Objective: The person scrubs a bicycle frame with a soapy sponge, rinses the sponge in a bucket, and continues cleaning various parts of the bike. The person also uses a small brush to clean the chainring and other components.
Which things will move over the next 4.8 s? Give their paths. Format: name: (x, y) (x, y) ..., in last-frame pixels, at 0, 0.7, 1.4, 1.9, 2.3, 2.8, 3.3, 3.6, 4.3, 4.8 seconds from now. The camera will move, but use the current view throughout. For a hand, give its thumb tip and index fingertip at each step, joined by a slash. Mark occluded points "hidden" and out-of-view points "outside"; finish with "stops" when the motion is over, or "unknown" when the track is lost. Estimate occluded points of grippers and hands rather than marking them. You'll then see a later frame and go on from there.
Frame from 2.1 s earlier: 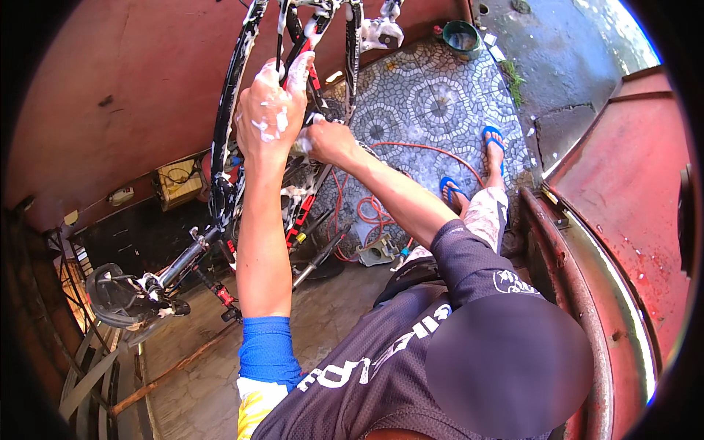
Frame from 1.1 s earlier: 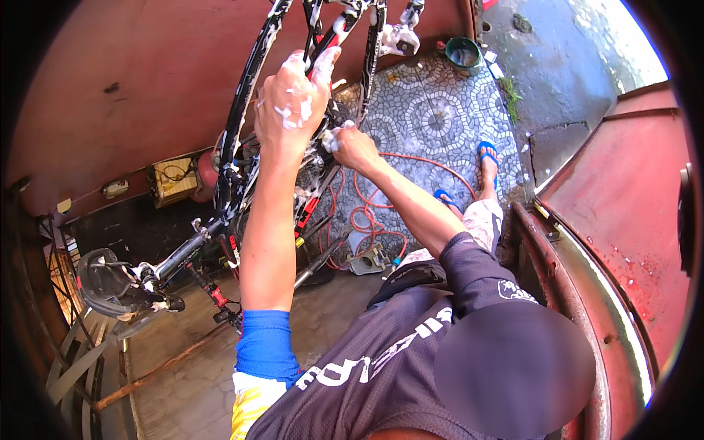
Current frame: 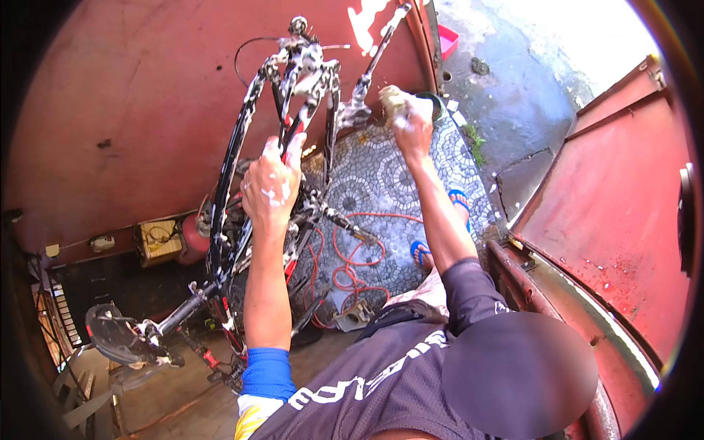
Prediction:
soapy yellow sponge: (394, 102) (384, 68) (289, 122) (273, 91) (127, 349) (106, 274) (134, 331) (168, 341) (225, 267) (223, 269)
black and red bicycle frame: (269, 236) (258, 235) (255, 259) (260, 262) (257, 281) (250, 267) (244, 267) (246, 265) (243, 242) (237, 235)
left hand: (296, 146)/(274, 148) (304, 146)/(283, 155) (280, 230)/(263, 233) (255, 280)/(228, 283) (251, 278)/(228, 273) (249, 271)/(230, 269) (241, 269)/(224, 270) (238, 265)/(223, 266) (241, 275)/(220, 269) (236, 272)/(213, 264)
right hand: (383, 119)/(386, 102) (382, 75)/(379, 58) (303, 131)/(275, 117) (274, 103)/(256, 89) (165, 360)/(137, 354) (114, 287)/(103, 260) (145, 334)/(129, 331) (191, 346)/(181, 355) (229, 278)/(219, 270) (229, 278)/(216, 279)

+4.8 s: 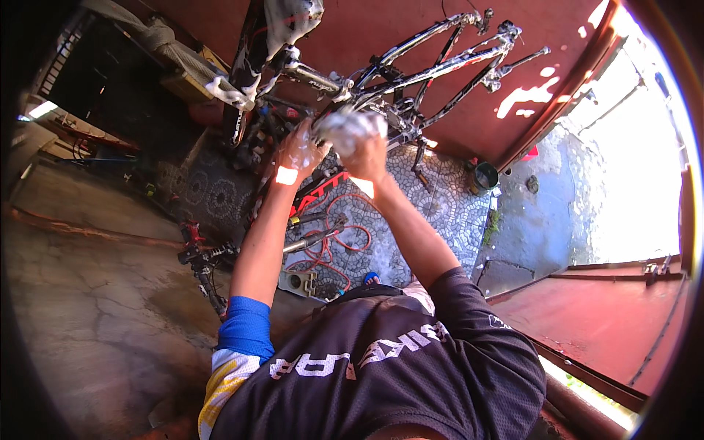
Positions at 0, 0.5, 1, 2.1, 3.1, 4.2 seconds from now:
soapy yellow sponge: (347, 126) (338, 111) (342, 126) (376, 137) (360, 112) (403, 99)
black and red bicycle frame: (363, 119) (364, 116) (357, 116) (367, 116) (356, 109) (371, 104)
left hand: (325, 143)/(308, 118) (325, 143)/(312, 120) (292, 133)/(299, 127) (346, 132)/(315, 121) (336, 125)/(306, 112) (348, 123)/(319, 113)
right hand: (337, 139)/(332, 127) (324, 124)/(324, 109) (332, 136)/(343, 130) (366, 146)/(365, 124) (348, 117)/(354, 109) (396, 99)/(404, 99)

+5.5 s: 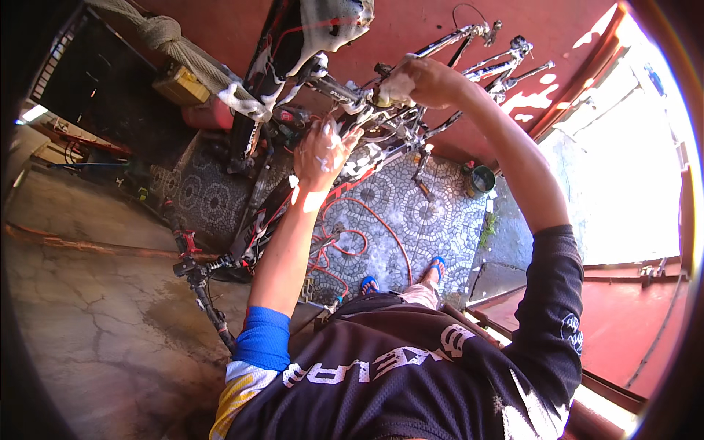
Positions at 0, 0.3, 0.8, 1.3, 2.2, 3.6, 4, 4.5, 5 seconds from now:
soapy yellow sponge: (391, 89) (384, 82) (385, 63) (379, 82) (387, 139) (347, 139) (399, 137) (367, 132) (409, 140)
black and red bicycle frame: (374, 126) (374, 126) (375, 123) (376, 124) (371, 125) (360, 128) (364, 124) (361, 119) (355, 121)
left hand: (356, 134)/(327, 121) (356, 135)/(327, 123) (355, 135)/(323, 122) (354, 135)/(325, 120) (341, 141)/(318, 124) (324, 142)/(301, 124) (330, 140)/(308, 123) (336, 136)/(312, 121) (295, 136)/(296, 131)
right hand: (407, 91)/(384, 79) (382, 89)/(381, 86) (386, 73)/(380, 65) (382, 88)/(381, 76) (373, 154)/(386, 142) (342, 155)/(357, 143) (396, 148)/(400, 141) (367, 144)/(370, 128) (387, 144)/(390, 131)

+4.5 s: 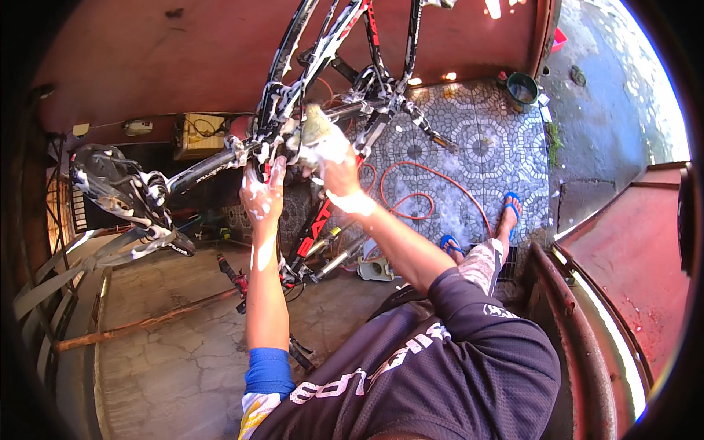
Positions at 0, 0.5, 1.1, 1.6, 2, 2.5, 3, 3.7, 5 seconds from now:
soapy yellow sponge: (319, 132) (353, 123) (299, 186) (295, 161) (288, 232) (371, 171) (328, 204) (460, 148) (508, 167)
black and red bicycle frame: (303, 126) (301, 130) (308, 123) (306, 130) (312, 117) (298, 129) (306, 121) (313, 140) (327, 152)
small green bucket: (521, 90) (521, 90) (521, 90) (521, 90) (521, 90) (521, 90) (521, 90) (521, 90) (515, 159)
left hand: (283, 163)/(260, 160) (250, 186)/(257, 173) (260, 174)/(264, 168) (259, 176)/(254, 162) (265, 173)/(264, 162) (262, 160)/(271, 162) (262, 162)/(262, 163) (241, 185)/(252, 191) (366, 188)/(357, 183)
right hand: (327, 144)/(320, 127) (330, 144)/(327, 126) (304, 197)/(293, 183) (295, 173)/(290, 163) (289, 244)/(282, 234) (367, 183)/(368, 175) (335, 213)/(335, 202) (462, 163)/(468, 158) (510, 171)/(513, 171)

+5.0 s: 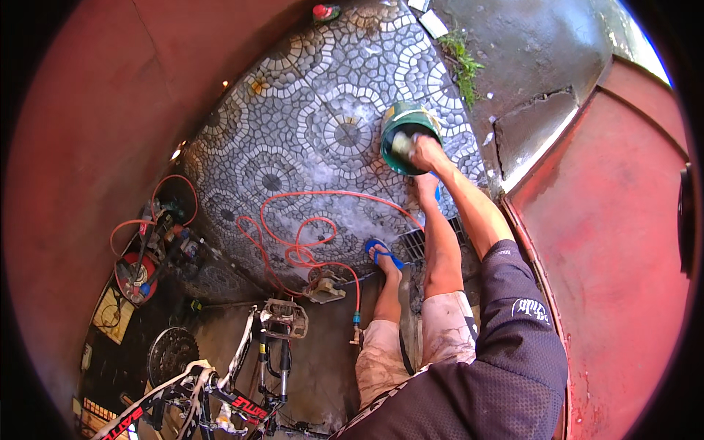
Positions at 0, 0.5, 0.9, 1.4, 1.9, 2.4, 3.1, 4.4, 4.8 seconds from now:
soapy yellow sponge: (404, 144) (420, 128) (408, 137) (416, 125) (421, 130) (407, 157) (254, 392) (236, 344) (194, 375)
black and red bicycle frame: (209, 396) (239, 397) (249, 406) (223, 401) (229, 408) (198, 390) (213, 420) (217, 420) (219, 411)
left hand: (259, 386)/(248, 379) (258, 393)/(247, 388) (261, 403)/(249, 398) (265, 412)/(251, 408) (246, 412)/(233, 411) outside outside outside outside
right hand: (409, 151)/(414, 144) (409, 129)/(422, 116) (413, 122)/(415, 114) (407, 131)/(411, 124) (412, 132)/(417, 128) (421, 162)/(410, 155) (268, 400)/(247, 380) (223, 346)/(211, 335) (193, 379)/(184, 368)

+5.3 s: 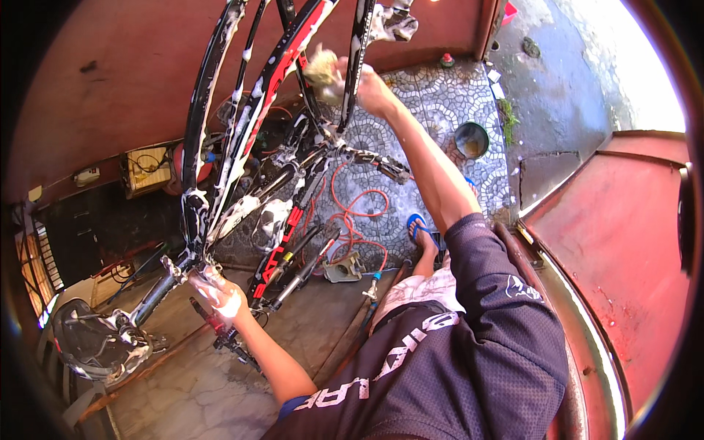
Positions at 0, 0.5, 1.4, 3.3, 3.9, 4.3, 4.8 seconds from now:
soapy yellow sponge: (323, 73) (362, 158) (456, 133) (398, 183) (410, 183) (408, 187) (414, 173)
black and red bicycle frame: (255, 198) (264, 198) (257, 205) (269, 210) (266, 204) (272, 209) (272, 207)
left hand: (210, 270)/(197, 268) (206, 266)/(191, 278) (394, 165)/(394, 172) (379, 181)/(399, 178) (370, 177)/(389, 172) (371, 183)/(392, 180) (375, 183)/(389, 185)
right hand: (333, 88)/(333, 78) (362, 168)/(373, 152) (448, 142)/(459, 125) (399, 186)/(402, 185) (415, 188)/(411, 178) stops

